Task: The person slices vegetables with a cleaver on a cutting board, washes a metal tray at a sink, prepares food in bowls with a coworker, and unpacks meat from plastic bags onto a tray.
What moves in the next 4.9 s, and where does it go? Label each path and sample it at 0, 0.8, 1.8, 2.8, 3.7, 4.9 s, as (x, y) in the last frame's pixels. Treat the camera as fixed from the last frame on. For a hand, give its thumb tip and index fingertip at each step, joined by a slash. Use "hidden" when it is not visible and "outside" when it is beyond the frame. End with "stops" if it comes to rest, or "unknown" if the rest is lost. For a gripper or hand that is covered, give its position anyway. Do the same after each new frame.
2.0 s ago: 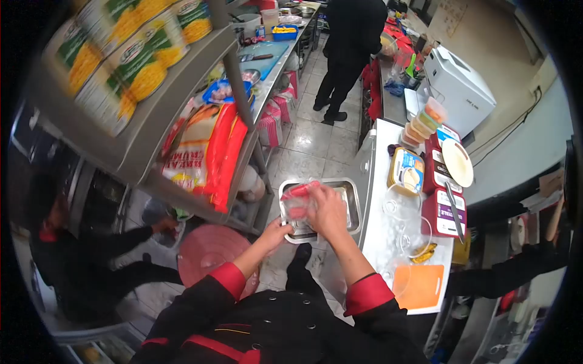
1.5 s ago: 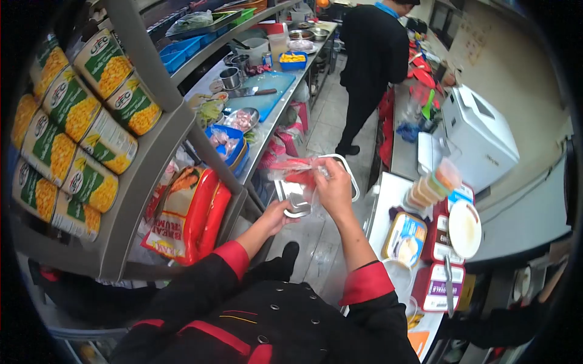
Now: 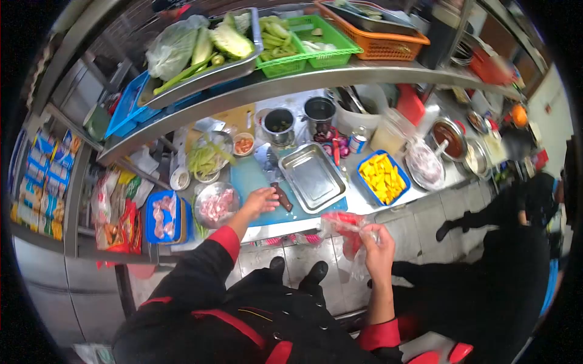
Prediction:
clear plastic bag of red food sticks: (346, 232) (283, 170) (290, 180) hidden hidden hidden
round steel scrap plate: (210, 155) (216, 151) (206, 274) (159, 340) (124, 349) (126, 359)
bunch of green vegetable peels: (207, 157) (211, 153) (199, 279) (144, 358) (115, 353) outside
heap of crumpled clear plastic wrappers: hidden hidden (218, 269) (163, 335) (131, 346) (129, 355)
white eggshell: hidden hidden (220, 256) (158, 329) (125, 339) (121, 348)
left hand: (272, 186)/(274, 188) (215, 168)/(218, 167) (213, 303)/(213, 300) (153, 352)/(145, 362) (130, 358)/(121, 354) outside
right hand: (364, 232)/(365, 230) (293, 204)/(290, 191) (234, 264)/(225, 258) (167, 332)/(166, 333) (128, 339)/(130, 342) (122, 347)/(125, 349)

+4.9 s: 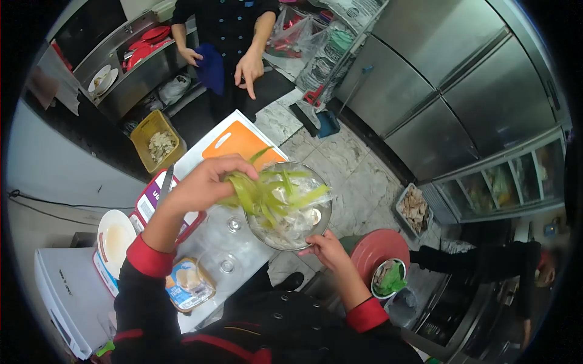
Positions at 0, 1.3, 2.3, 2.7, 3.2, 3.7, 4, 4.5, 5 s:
round steel scrap plate: (288, 207) (272, 193) (271, 192) (266, 191) (268, 183) (275, 180) (280, 187) (284, 190) (287, 192)
bunch of green vegetable peels: (264, 193) (265, 180) (238, 186) (145, 124) hidden hidden hidden hidden hidden
heap of crumpled clear plastic wrappers: (290, 221) (272, 212) (274, 198) (267, 190) (268, 183) (274, 180) (279, 185) (283, 188) (286, 190)
white eggshell: (312, 217) (300, 201) (302, 202) (296, 201) (296, 194) (303, 195) (308, 202) (311, 206) (313, 207)
left hand: (232, 188)/(256, 176) (238, 190)/(265, 170) (217, 200)/(226, 194) (135, 109)/(147, 105) (142, 130)/(140, 106) (205, 228)/(212, 209) (198, 190)/(198, 183) (220, 219)/(219, 218) (215, 203)/(215, 199)
right hand: (308, 236)/(303, 225) (298, 224)/(290, 213) (297, 227)/(288, 214) (292, 225)/(284, 211) (289, 218)/(285, 211) (295, 218)/(289, 202) (299, 225)/(293, 208) (301, 228)/(295, 213) (302, 231)/(297, 214)

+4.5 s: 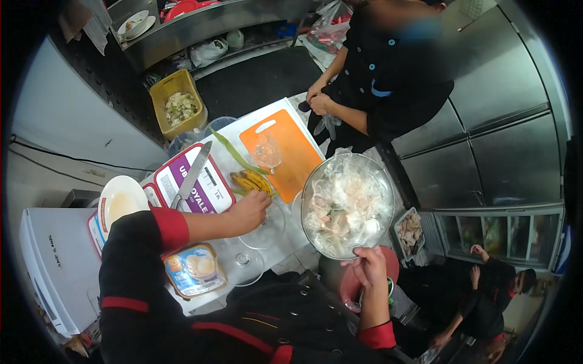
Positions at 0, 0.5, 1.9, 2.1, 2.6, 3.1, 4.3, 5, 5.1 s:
long green peel strip: (235, 153) (235, 153) (235, 153) (235, 153) (235, 153) (230, 152) (253, 163) (256, 146) (240, 115)
small clear plastic wrapper: (266, 152) (266, 152) (254, 141) (247, 137) (189, 127) hidden hidden hidden hidden
left hand: (259, 215)/(257, 213) (264, 200)/(264, 195) (245, 135)/(253, 123) (237, 127)/(239, 124) (189, 110)/(189, 106) (252, 163)/(253, 161) (258, 156)/(262, 153) (258, 158)/(260, 155) (247, 131)/(249, 126)
right hand: (358, 248)/(353, 231) (358, 251)/(354, 233) (363, 248)/(357, 229) (364, 246)/(359, 226) (364, 247)/(361, 225) (362, 247)/(362, 225) (361, 251)/(361, 229) (364, 250)/(366, 228) (367, 250)/(367, 225)

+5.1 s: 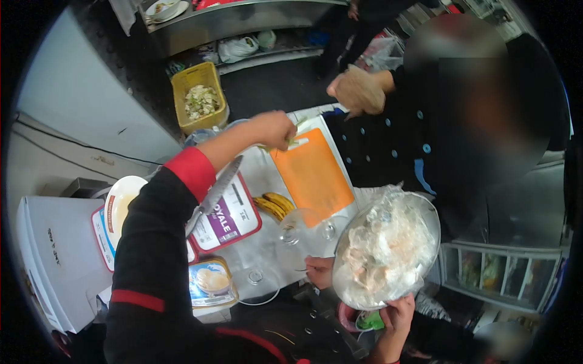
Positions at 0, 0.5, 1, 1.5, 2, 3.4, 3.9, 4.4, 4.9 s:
round steel scrap plate: (386, 250) (386, 243) (332, 185) (212, 95) (182, 100) (223, 85) (220, 84) (245, 72) (248, 91)
heap of crumpled clear plastic wrappers: (386, 248) (387, 239) (330, 183) (213, 100) (192, 107) (181, 102) hidden hidden hidden
long green peel strip: (290, 144) (179, 48) hidden hidden hidden hidden hidden hidden hidden
white eggshell: hidden hidden hidden (236, 92) (187, 88) (193, 81) (186, 88) hidden hidden
left hand: (282, 144)/(284, 138) (181, 55)/(177, 46) (180, 54)/(178, 42) (208, 130)/(215, 69) (190, 104)/(190, 87) (186, 76)/(185, 82) (189, 93)/(187, 83) (179, 108)/(173, 95) (198, 89)/(199, 79)
right hand: (391, 298)/(395, 271) (390, 294)/(393, 261) (353, 240)/(356, 208) (237, 114)/(233, 105) (194, 110)/(194, 104) (236, 98)/(237, 90) (232, 100)/(233, 89) (263, 92)/(262, 85) (280, 116)/(277, 116)

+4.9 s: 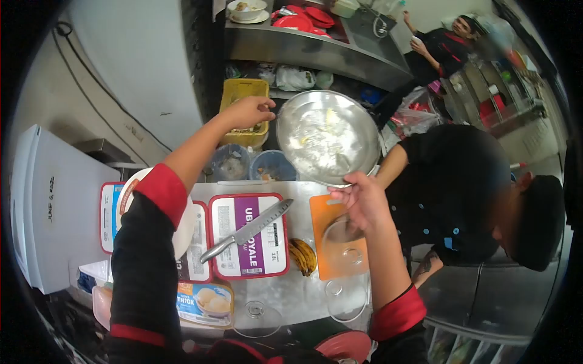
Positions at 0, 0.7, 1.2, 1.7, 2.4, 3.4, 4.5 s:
round steel scrap plate: (328, 138) outside outside outside outside outside hidden
left hand: (271, 115)/(271, 105) (341, 363)/(356, 340) outside outside outside outside unknown
right hand: (351, 171)/(345, 170) outside/(396, 362) outside outside outside outside unknown

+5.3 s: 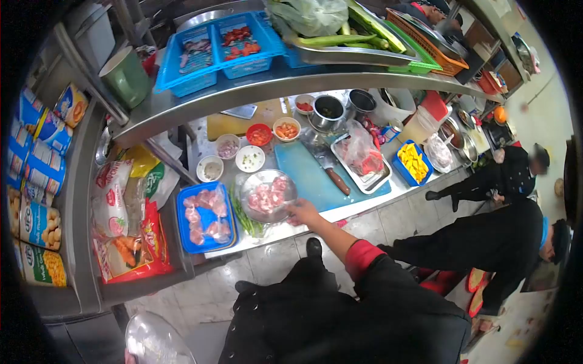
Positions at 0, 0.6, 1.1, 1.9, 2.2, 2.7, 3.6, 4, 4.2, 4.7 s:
round steel scrap plate: (200, 266) (290, 195) (340, 164) (374, 165) (389, 165) (389, 165) (389, 165) (389, 165) (389, 165) hidden
round steel plate of raw meat slices: (318, 183) (352, 172) (372, 174) (337, 169) (336, 169) (335, 166) (329, 156) (325, 158) (324, 160) (332, 168)
white plastic bag of meat marked 20pcs: (438, 153) (438, 153) (438, 153) (440, 148) (441, 149) (459, 152) (480, 157) (468, 149) (469, 147) (462, 150)

